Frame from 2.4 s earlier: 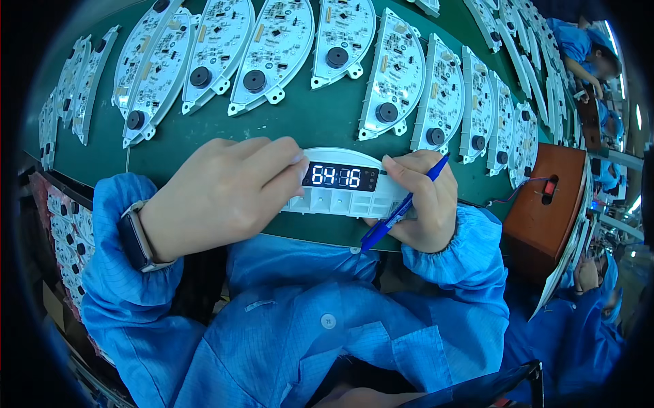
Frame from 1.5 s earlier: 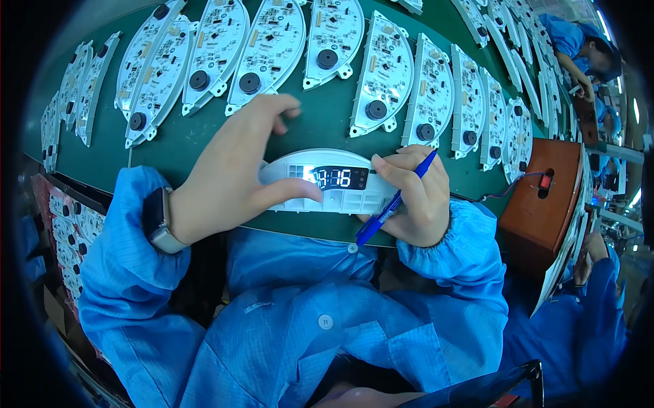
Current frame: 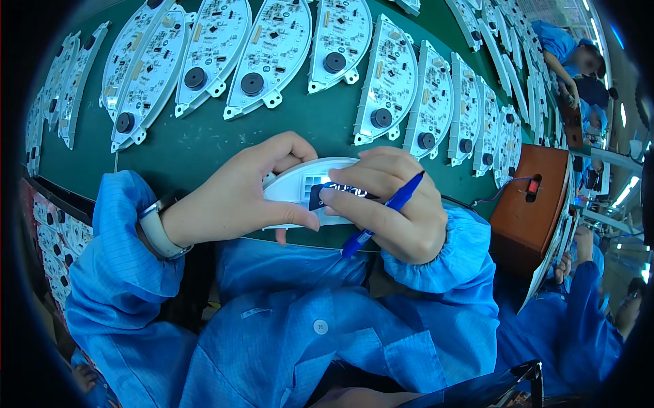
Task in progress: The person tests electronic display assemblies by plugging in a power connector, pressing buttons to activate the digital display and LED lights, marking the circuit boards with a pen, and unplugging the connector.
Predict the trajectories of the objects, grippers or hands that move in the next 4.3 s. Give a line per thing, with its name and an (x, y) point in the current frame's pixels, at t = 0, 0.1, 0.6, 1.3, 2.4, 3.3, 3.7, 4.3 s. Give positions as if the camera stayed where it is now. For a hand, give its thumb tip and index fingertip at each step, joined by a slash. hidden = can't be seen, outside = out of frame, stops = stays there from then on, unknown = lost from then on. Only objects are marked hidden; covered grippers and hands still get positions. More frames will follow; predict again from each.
blue marker pen: (384, 214) (383, 216) (386, 216) (402, 197) (406, 208) stops
white half-moon display assembly: (322, 192) (321, 191) (319, 190) (332, 188) (327, 179) stops
black display overlay film: (342, 194) (339, 192) (337, 188) (345, 184) (333, 176) stops
left hand: (318, 226)/(315, 172) (312, 229)/(313, 172) (310, 216)/(293, 163) (307, 223)/(307, 188) (287, 179)/(270, 191) (290, 183)/(271, 197) stops
right hand: (340, 217)/(331, 194) (344, 213)/(332, 192) (338, 209)/(360, 199) (353, 226)/(375, 160) (357, 218)/(382, 166) stops

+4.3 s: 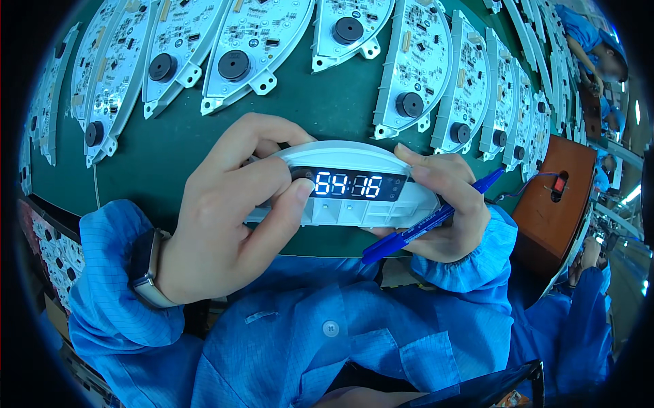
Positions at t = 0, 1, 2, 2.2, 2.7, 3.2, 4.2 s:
blue marker pen: (434, 217) (437, 216) (451, 231) stops
white half-moon display assembly: (341, 186) (340, 186) (351, 207) stops
black display overlay film: (348, 185) (345, 183) (362, 204) (362, 202) (362, 204) (361, 203) (356, 201)
left hand: (294, 189)/(271, 211) (289, 187)/(255, 211) (309, 199)/(314, 149) (311, 199)/(312, 148) (310, 201)/(310, 149) (306, 199)/(308, 147) (286, 172)/(315, 156)
right hand: (374, 226)/(411, 165) (374, 227)/(413, 169) (383, 242)/(432, 196) stops

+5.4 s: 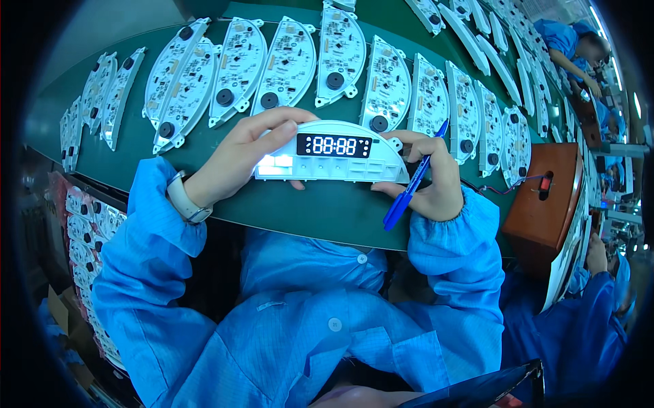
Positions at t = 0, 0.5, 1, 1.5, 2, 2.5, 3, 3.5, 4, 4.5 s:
blue marker pen: (416, 176) (417, 175) (414, 179) (418, 182) (421, 186) (431, 192) (410, 180) (396, 186) (445, 198) (444, 195)
white half-moon display assembly: (329, 154) (330, 154) (336, 156) (334, 157) (330, 155) (330, 150) (340, 185) (326, 188) stops
power connector with cable: hidden hidden hidden hidden hidden hidden (387, 172) (373, 178) (399, 164) (392, 203)
black display overlay film: (334, 146) (332, 145) (327, 147) (329, 150) (332, 158) (335, 166) hidden hidden hidden hidden
left hand: (293, 123)/(317, 125) (293, 123)/(315, 126) (287, 121)/(310, 125) (288, 124)/(312, 129) (286, 128)/(313, 137) (292, 152)/(314, 140) (289, 219)/(324, 180) (315, 212)/(327, 160) (317, 225)/(331, 164) (312, 229)/(327, 164)
right hand: (376, 188)/(416, 158) (374, 190)/(413, 158) (373, 200)/(409, 161) (376, 208)/(413, 164) (377, 210)/(414, 167) (380, 220)/(422, 173) (377, 197)/(399, 160) (368, 189)/(386, 179) (406, 169)/(438, 180) (435, 188)/(397, 171)

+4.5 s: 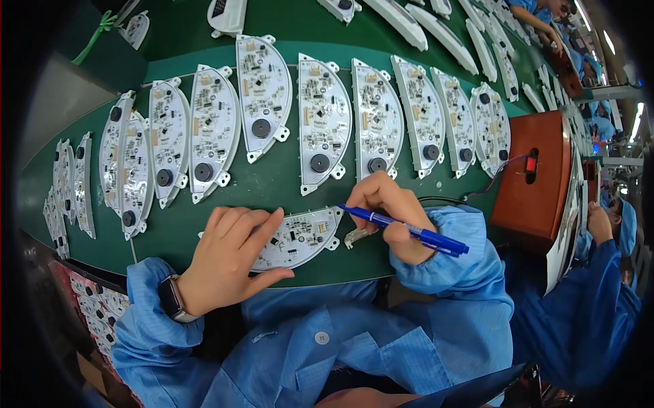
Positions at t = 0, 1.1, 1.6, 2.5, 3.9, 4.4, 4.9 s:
blue marker pen: (403, 230) (397, 229) (410, 207) (429, 190) (374, 212) (357, 216) (357, 219)
white half-moon display assembly: (281, 240) hidden (281, 238) (187, 5) (160, 20) (160, 20) hidden
white half-moon display assembly: (227, 13) (227, 13) (227, 13) (227, 13) (285, 234) (287, 235) (290, 237)
power connector with cable: (357, 237) (357, 237) (357, 237) (357, 237) (345, 222) (335, 226) (336, 221)
right hand: (385, 234)/(351, 206) (333, 224)/(351, 227) (357, 208)/(364, 213) (392, 178)/(394, 188) (356, 226)/(357, 215) (344, 226)/(339, 216) (347, 224)/(344, 214)

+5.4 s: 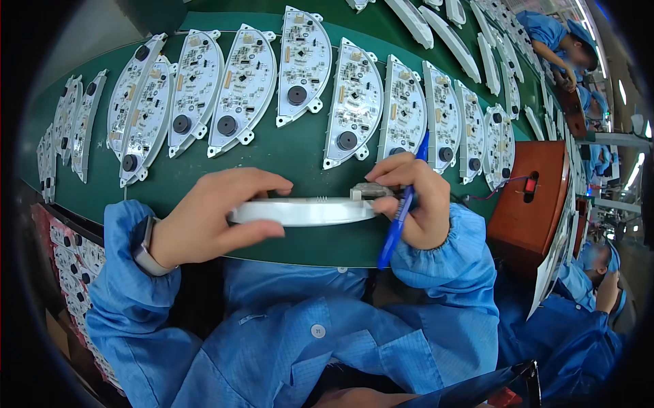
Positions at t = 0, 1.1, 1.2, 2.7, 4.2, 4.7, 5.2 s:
blue marker pen: (404, 202) (393, 216) (392, 216) (393, 217) (393, 216) (389, 214) (382, 208)
white half-moon display assembly: (304, 211) (299, 215) (300, 215) (299, 216) (297, 214) (297, 208) (293, 197)
left hand: (273, 238)/(284, 185) (249, 177)/(276, 185) (250, 177)/(276, 185) (250, 180)/(277, 188) (250, 178)/(275, 187) (255, 173)/(279, 180) (254, 167)/(275, 173)
right hand: (362, 215)/(375, 182) (359, 232)/(358, 180) (359, 232)/(359, 180) (357, 234)/(360, 179) (358, 235)/(357, 181) (355, 228)/(357, 177) (349, 220)/(356, 171)

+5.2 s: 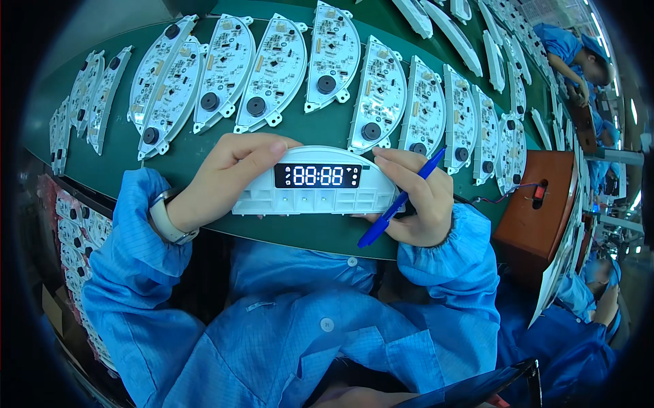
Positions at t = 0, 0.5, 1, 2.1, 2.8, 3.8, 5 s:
blue marker pen: (402, 199) (402, 195) (444, 216) (431, 204) (422, 200) (419, 197) (426, 207)
white half-moon display assembly: (315, 183) (316, 180) (317, 177) (315, 183) (315, 181) (321, 201) (315, 205)
power connector with cable: hidden hidden (401, 182) hidden hidden (374, 192) hidden
left hand: (281, 147)/(299, 157) (282, 144)/(302, 151) (279, 146)/(302, 151) (277, 147)/(297, 156) (278, 147)/(298, 156) (298, 238)/(322, 173) (291, 244)/(317, 175)
right hand: (367, 210)/(380, 160) (369, 204)/(379, 161) (402, 247)/(437, 161) (387, 193)/(418, 180) (374, 202)/(407, 177) (380, 201)/(414, 190) (369, 188)/(388, 199)

